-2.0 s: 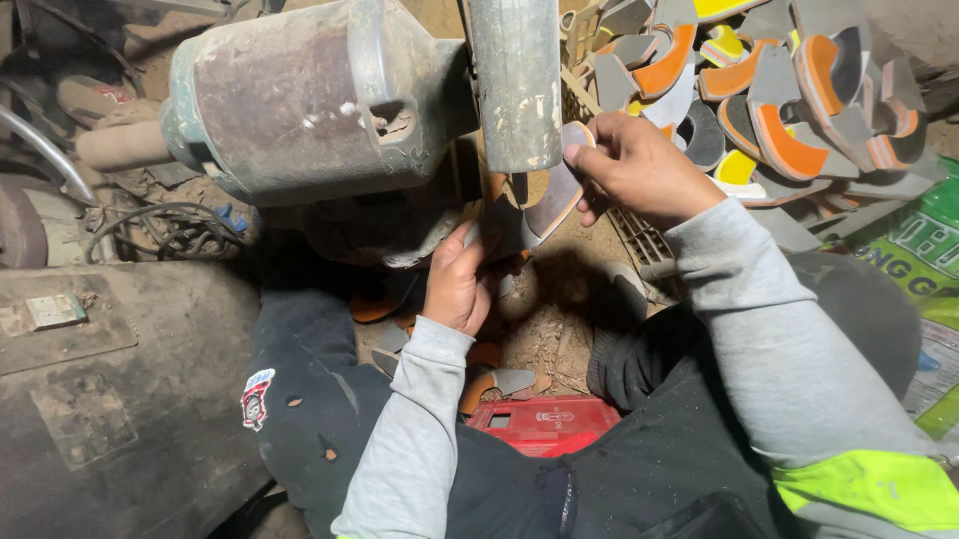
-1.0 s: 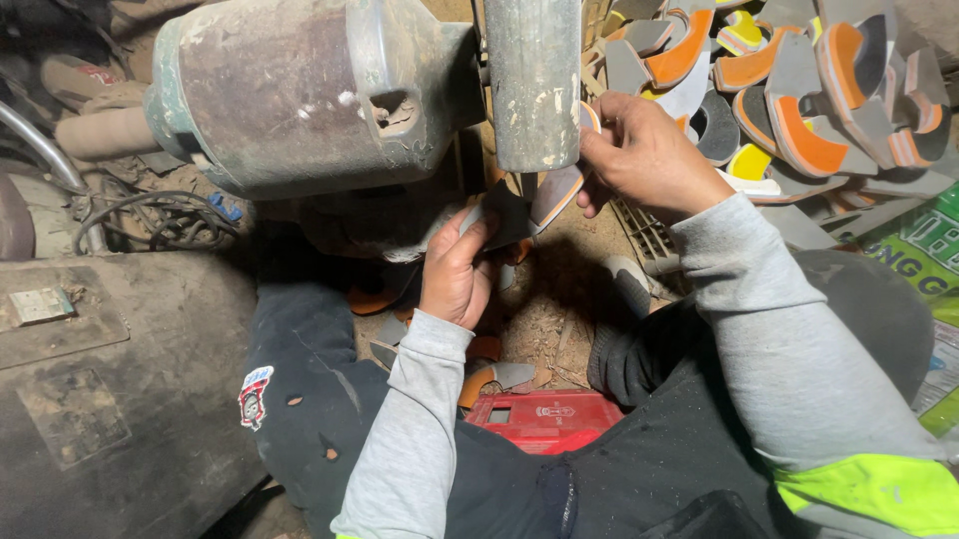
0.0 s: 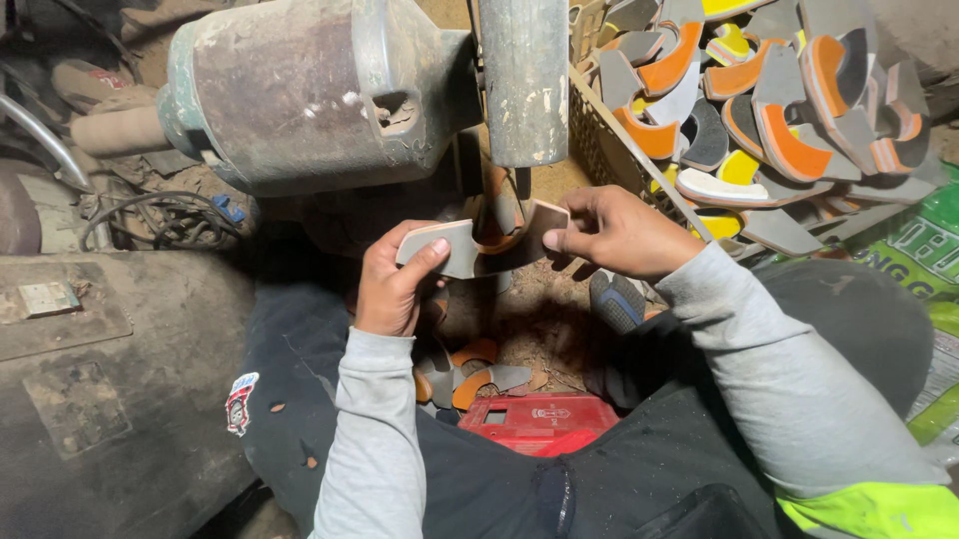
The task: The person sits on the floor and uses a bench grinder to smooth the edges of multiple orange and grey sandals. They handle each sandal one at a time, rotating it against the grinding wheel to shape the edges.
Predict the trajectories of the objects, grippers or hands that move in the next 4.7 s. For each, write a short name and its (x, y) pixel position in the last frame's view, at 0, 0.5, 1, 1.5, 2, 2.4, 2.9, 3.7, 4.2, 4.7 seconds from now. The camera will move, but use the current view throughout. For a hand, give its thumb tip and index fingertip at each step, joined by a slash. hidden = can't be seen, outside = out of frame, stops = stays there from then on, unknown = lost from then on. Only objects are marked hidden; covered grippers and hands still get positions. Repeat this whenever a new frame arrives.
curved grey and orange sandal piece: (499, 258) (533, 219) (530, 212) (509, 227) (494, 253) (508, 232) (532, 207) (515, 219) (505, 235) (510, 232)
left hand: (446, 244)/(450, 232) (475, 226)/(489, 211) (476, 219)/(495, 206) (453, 224)/(467, 218) (435, 230)/(448, 223) (460, 228)/(465, 214) (484, 220)/(511, 215) (461, 219)/(481, 210) (446, 230)/(462, 227) (467, 234)/(470, 217)
right hand: (549, 235)/(553, 235) (575, 157)/(580, 169) (568, 131)/(573, 144) (546, 166)/(545, 171) (540, 222)/(552, 227) (561, 199)/(563, 197) (575, 123)/(586, 139) (553, 151)/(563, 159) (545, 188)/(554, 195) (565, 198)/(577, 204)

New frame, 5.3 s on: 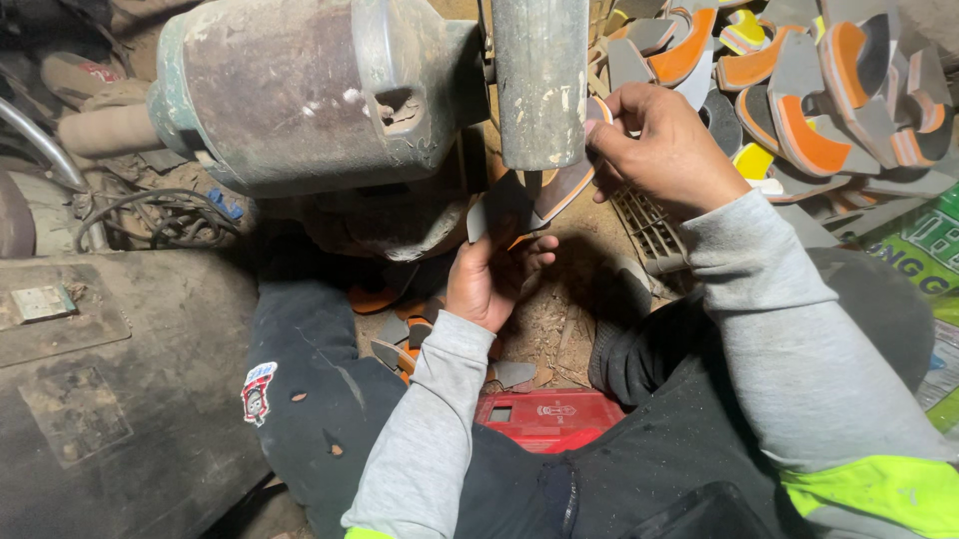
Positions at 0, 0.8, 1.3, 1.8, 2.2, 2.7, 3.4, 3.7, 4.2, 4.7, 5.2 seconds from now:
curved grey and orange sandal piece: (539, 207) (518, 220) (510, 231) (504, 243) (540, 219) (541, 205) (540, 206) (533, 208) (536, 206) (510, 233) (537, 221)
left hand: (494, 224)/(520, 211) (468, 226)/(483, 216) (457, 232)/(472, 225) (453, 240)/(457, 225) (489, 228)/(509, 217) (499, 220)/(527, 218) (497, 217)/(528, 214) (484, 221)/(513, 215) (496, 217)/(518, 209) (465, 231)/(477, 223) (492, 244)/(499, 209)
right hand: (585, 126)/(596, 138) (561, 165)/(566, 164) (551, 194)/(561, 194) (565, 240)/(570, 242) (596, 157)/(610, 179) (591, 123)/(607, 134) (594, 124)/(607, 131) (586, 132)/(600, 141) (588, 127)/(594, 134) (556, 197)/(557, 193) (588, 170)/(591, 161)

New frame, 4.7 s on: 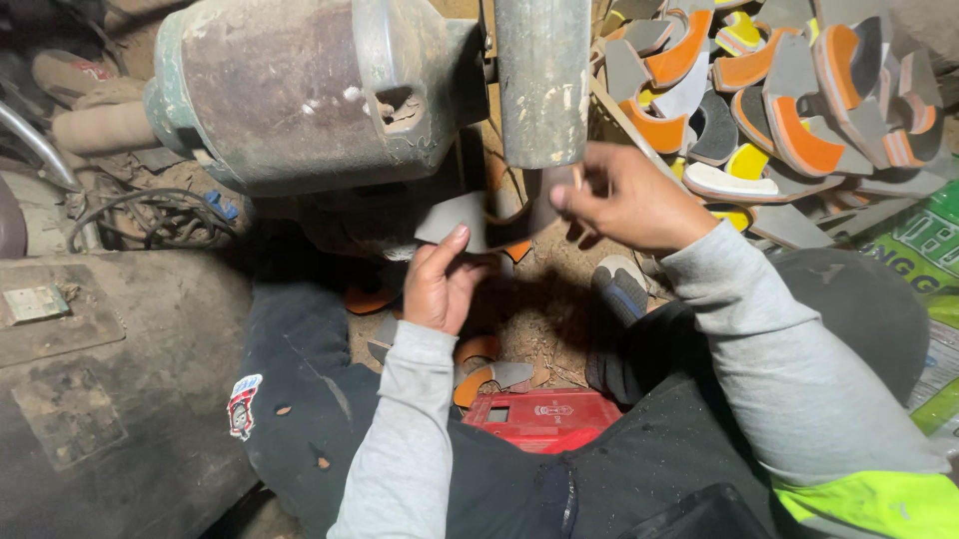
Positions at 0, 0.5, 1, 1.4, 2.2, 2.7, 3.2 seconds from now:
curved grey and orange sandal piece: (509, 232) (536, 220) (527, 208) (503, 243) (538, 205) (535, 206) (517, 214)
left hand: (464, 230)/(476, 223) (492, 243)/(498, 208) (481, 220)/(498, 205) (452, 237)/(464, 231) (494, 221)/(520, 212) (490, 219)/(515, 214) (471, 223)/(491, 218)
right hand: (556, 195)/(556, 192) (587, 169)/(591, 160) (571, 137)/(583, 133) (549, 213)/(557, 209) (588, 127)/(602, 150) (577, 115)/(579, 142) (553, 148)/(548, 152)

